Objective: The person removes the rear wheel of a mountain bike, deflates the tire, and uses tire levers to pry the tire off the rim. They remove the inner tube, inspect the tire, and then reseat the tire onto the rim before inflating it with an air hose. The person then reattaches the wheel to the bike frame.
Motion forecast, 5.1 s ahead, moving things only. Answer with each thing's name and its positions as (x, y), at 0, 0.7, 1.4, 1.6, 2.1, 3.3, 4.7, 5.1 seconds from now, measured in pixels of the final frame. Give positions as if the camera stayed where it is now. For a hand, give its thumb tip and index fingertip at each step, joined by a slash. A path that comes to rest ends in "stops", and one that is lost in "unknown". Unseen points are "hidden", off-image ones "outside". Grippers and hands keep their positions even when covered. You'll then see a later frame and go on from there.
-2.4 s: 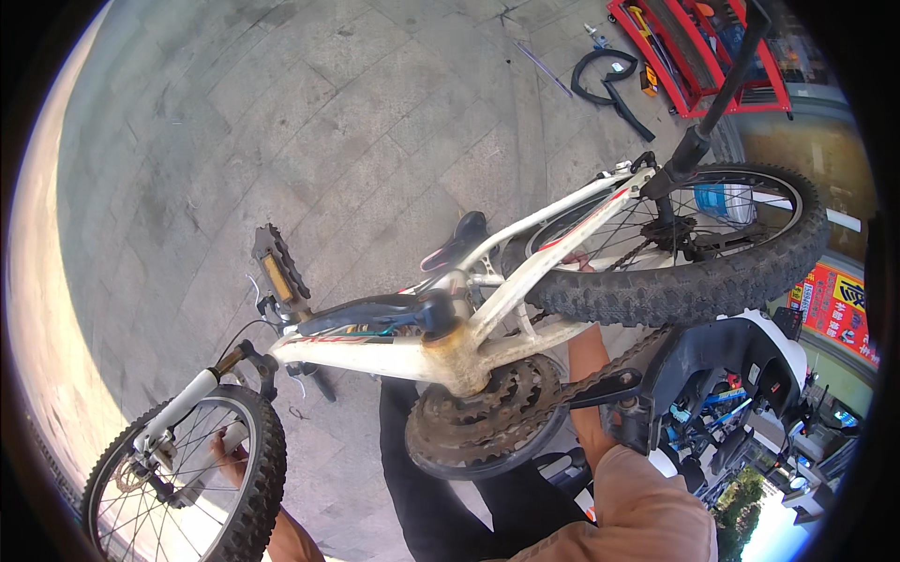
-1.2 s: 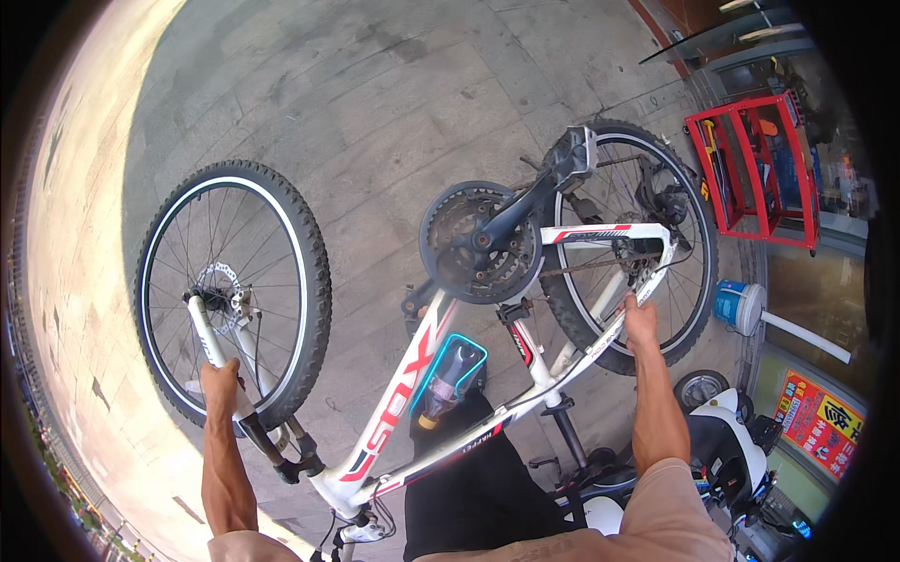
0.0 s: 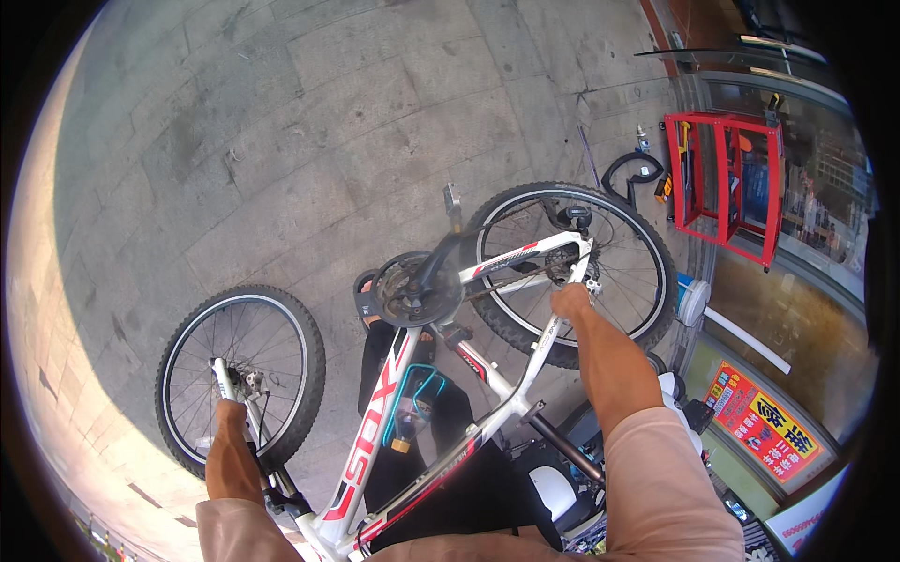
white and red mountain bike: (422, 379) (415, 373) (404, 373) (454, 452) (381, 385) (351, 418) (365, 391) (355, 404)
left hand: (237, 382)/(237, 383) (242, 401)/(229, 391) (237, 384)/(221, 383) (245, 353)/(233, 349) outside outside outside outside
right hand: (554, 293)/(566, 298) (542, 275)/(570, 251) (663, 368)/(654, 328) (714, 446)/(719, 393) (722, 388)/(728, 356) (748, 324)/(731, 284) (751, 292)/(723, 252) (740, 331)/(699, 309)

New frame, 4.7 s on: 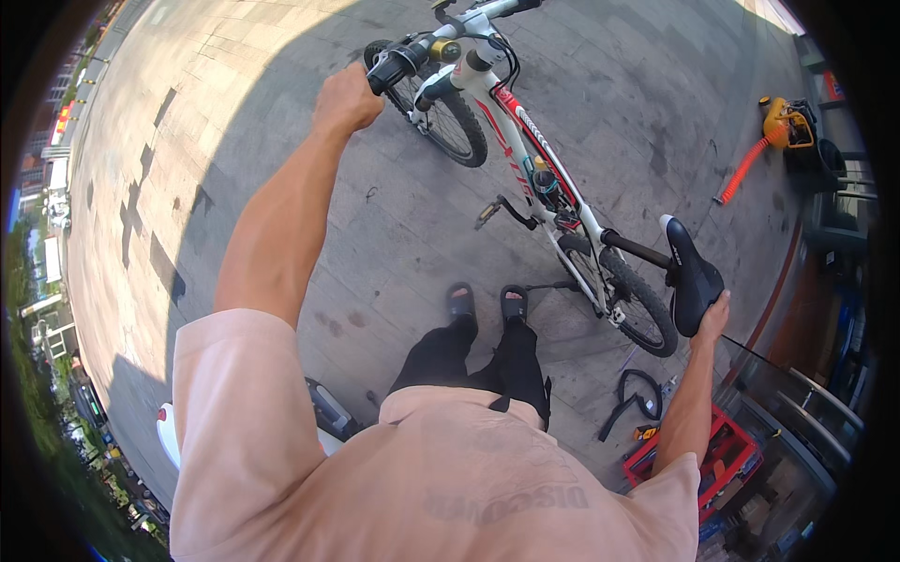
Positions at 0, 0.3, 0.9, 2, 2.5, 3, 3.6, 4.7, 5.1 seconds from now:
white and red mountain bike: (541, 169) (531, 165) (480, 223) (337, 302) (354, 308) (356, 316) (358, 326) stops
left hand: (370, 96)/(361, 83) (385, 149)/(370, 140) (357, 261)/(342, 265) (265, 330)/(261, 329) (277, 334)/(273, 334) (289, 338)/(281, 338) (358, 400)/(355, 394) (518, 439)/(508, 425) (492, 406)/(469, 390)
right hand: (728, 290)/(716, 291) (719, 295)/(697, 290) (720, 265)/(699, 261) (551, 367)/(533, 353) (549, 394)/(539, 381) (551, 422)/(546, 420) (590, 442)/(613, 435) (609, 446)/(609, 440) (630, 443)/(628, 437)

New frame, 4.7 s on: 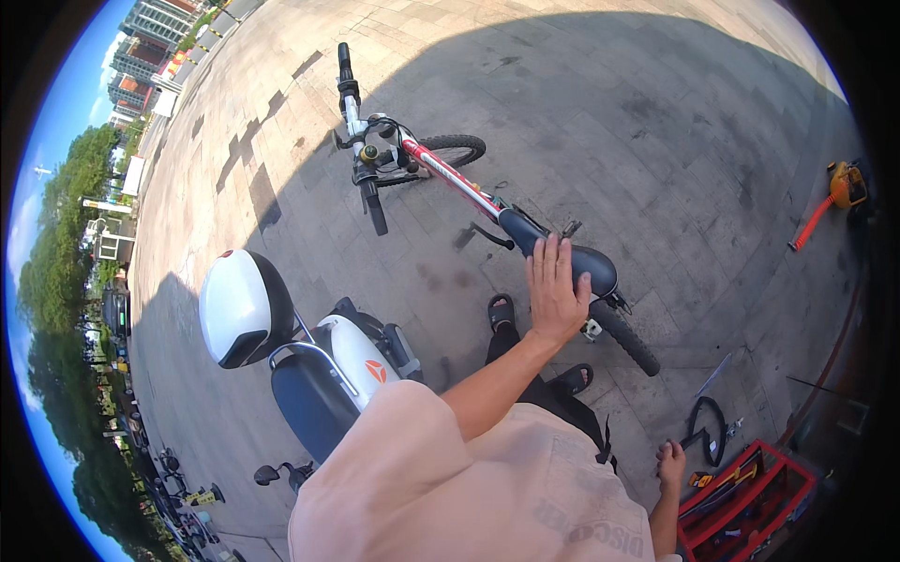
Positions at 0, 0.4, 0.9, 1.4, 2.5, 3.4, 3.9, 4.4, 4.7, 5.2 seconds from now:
white and red mountain bike: (471, 190) (471, 190) (471, 190) (471, 190) (480, 192) (481, 217) stops
left hand: (606, 311)/(602, 276) (589, 252)/(573, 221) (502, 309)/(499, 306) (493, 358)/(488, 360) (399, 177)/(373, 192) (518, 365)/(511, 359) (529, 440)/(523, 430) (525, 378)/(510, 371) (612, 427)/(596, 424) (690, 356)/(682, 357)
right hand: (667, 445)/(666, 441) (689, 445)/(687, 442) (629, 470)/(627, 468) (629, 465)/(627, 461) (599, 489)/(598, 486) (623, 509)/(621, 505) (639, 529)/(635, 526) (698, 504)/(695, 505) (768, 461)/(765, 457) (711, 483)/(704, 483)

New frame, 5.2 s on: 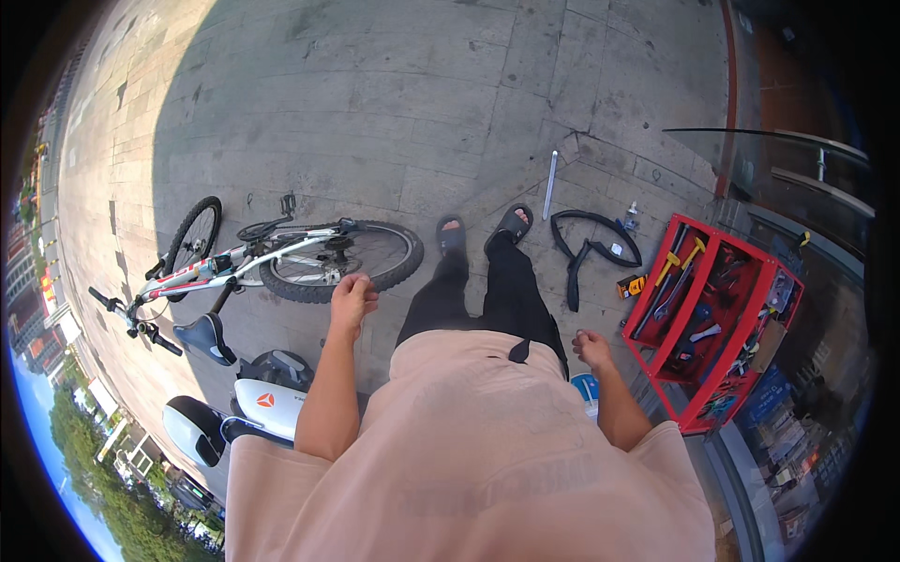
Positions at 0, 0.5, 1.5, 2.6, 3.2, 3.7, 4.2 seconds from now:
small dark valve cap: hidden hidden (527, 159) (709, 289) hidden hidden hidden
left hand: (366, 278)/(368, 279) (395, 266)/(394, 270) (468, 267)/(460, 270) (469, 270)/(461, 273) (481, 276)/(474, 277) (459, 273)/(451, 271) (434, 274)/(428, 269)
right hand: (578, 330)/(575, 330) (597, 306)/(595, 301) (531, 178)/(537, 174) (706, 287)/(707, 287) (587, 271)/(586, 271) (551, 223)/(559, 226) (570, 261)/(577, 264)

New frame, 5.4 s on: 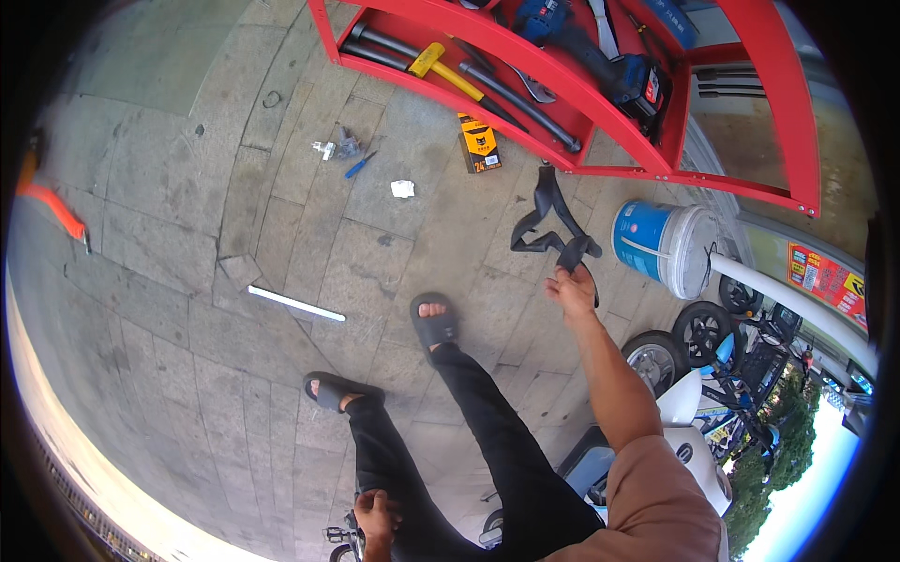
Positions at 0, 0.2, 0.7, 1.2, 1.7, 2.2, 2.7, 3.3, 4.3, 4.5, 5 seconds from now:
black inner tube: (554, 232) (506, 219) (483, 229) stops
orange and black cardboard box: (478, 143) (478, 143) (484, 133) (421, 217) (417, 281) stops
long metal tire lever: (297, 303) (297, 303) (297, 303) (297, 303) (297, 303) (297, 303) (299, 301) (306, 314) (538, 155) (558, 19) outside
small blue screwdriver: (360, 166) (360, 166) (360, 166) (360, 166) (360, 166) (341, 254) hidden hidden (564, 236) (595, 97) (551, 62)
left hand: (381, 492)/(380, 494) (380, 494)/(379, 496) (350, 524)/(347, 519) (381, 505)/(378, 502) (381, 522)/(376, 517) (378, 527)/(376, 523) (371, 529)/(371, 524) (374, 528)/(373, 523) (381, 474)/(382, 475) (380, 466)/(380, 465) (377, 433)/(384, 426)
right hand: (558, 268)/(564, 263) (479, 274)/(488, 263) (459, 150)/(493, 136) (434, 239)/(445, 195) (394, 244)/(396, 212) (351, 258)/(352, 244) (332, 307)/(336, 303) (321, 305)/(324, 300) (533, 234)/(529, 209) (564, 93)/(558, 76) outside

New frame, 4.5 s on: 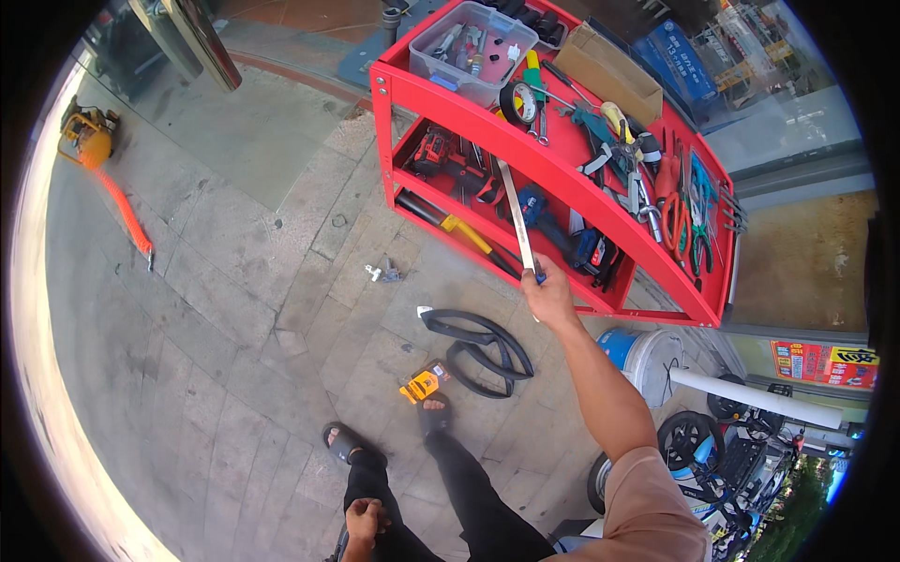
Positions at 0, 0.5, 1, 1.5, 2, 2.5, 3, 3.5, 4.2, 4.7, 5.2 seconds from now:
long metal tire lever: (520, 232) (506, 157) hidden hidden hidden hidden hidden hidden hidden hidden hidden
small blue screwdriver: (540, 275) (515, 258) (488, 240) (510, 63) (486, 54) hidden hidden hidden hidden hidden hidden
left hand: (377, 502)/(376, 503) (383, 469)/(388, 467) (375, 453)/(382, 457) (383, 453)/(385, 454) (326, 432)/(330, 434) (287, 442)/(289, 442) (286, 505)/(284, 498) (237, 542)/(233, 534) (163, 473)/(163, 466) (165, 431)/(168, 429) (161, 397)/(166, 395)
right hand: (524, 272)/(524, 260) (520, 176)/(525, 167) (488, 246)/(486, 234) (502, 65)/(521, 52) (513, 243)/(513, 224) (488, 505)/(492, 500) (494, 558)/(497, 554) outside outside outside/(412, 555) (461, 495)/(464, 489)

